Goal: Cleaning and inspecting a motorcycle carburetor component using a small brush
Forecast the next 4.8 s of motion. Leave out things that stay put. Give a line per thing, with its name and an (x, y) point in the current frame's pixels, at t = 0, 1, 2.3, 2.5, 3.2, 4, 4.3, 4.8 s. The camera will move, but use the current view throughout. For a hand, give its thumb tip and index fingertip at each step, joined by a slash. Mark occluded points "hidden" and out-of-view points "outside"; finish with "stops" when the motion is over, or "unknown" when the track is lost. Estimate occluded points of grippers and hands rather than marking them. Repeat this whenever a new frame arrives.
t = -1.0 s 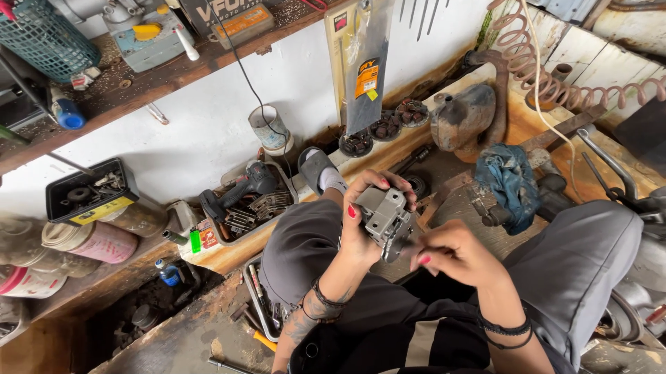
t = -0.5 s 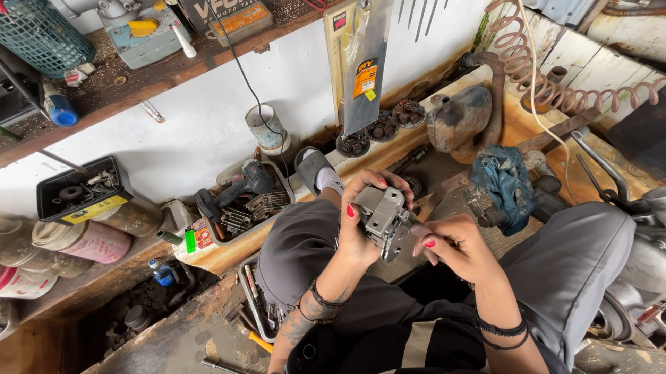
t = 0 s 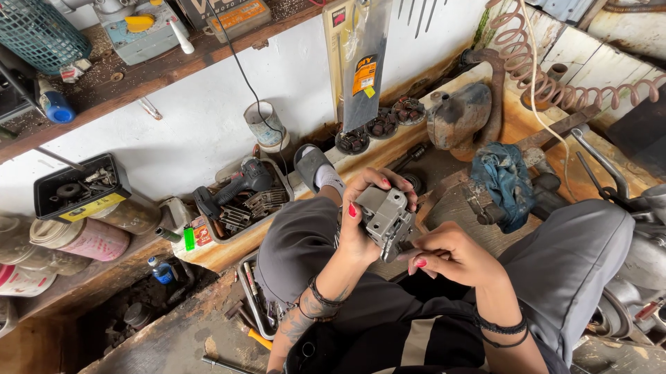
right hand: (413, 258)/(416, 272) (415, 252)/(416, 269) (418, 254)/(418, 264) (420, 251)/(413, 261) (424, 249)/(420, 261) (420, 263)/(415, 271) (423, 257)/(417, 266) (421, 255)/(421, 264)

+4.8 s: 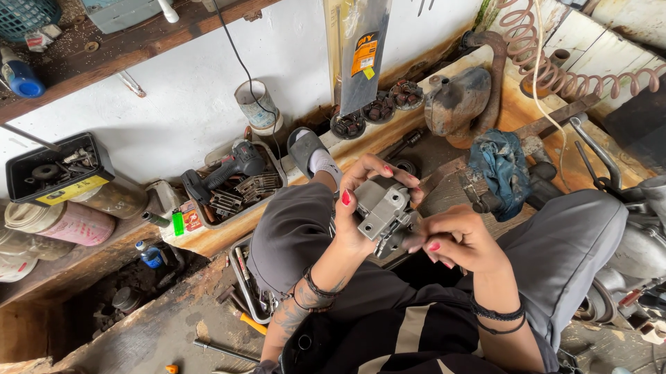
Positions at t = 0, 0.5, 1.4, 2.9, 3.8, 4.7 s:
left hand: (344, 197)/(388, 177) (343, 198)/(388, 177) (350, 211)/(395, 185) (348, 210)/(393, 184) (347, 209)/(391, 184) (356, 205)/(393, 187)

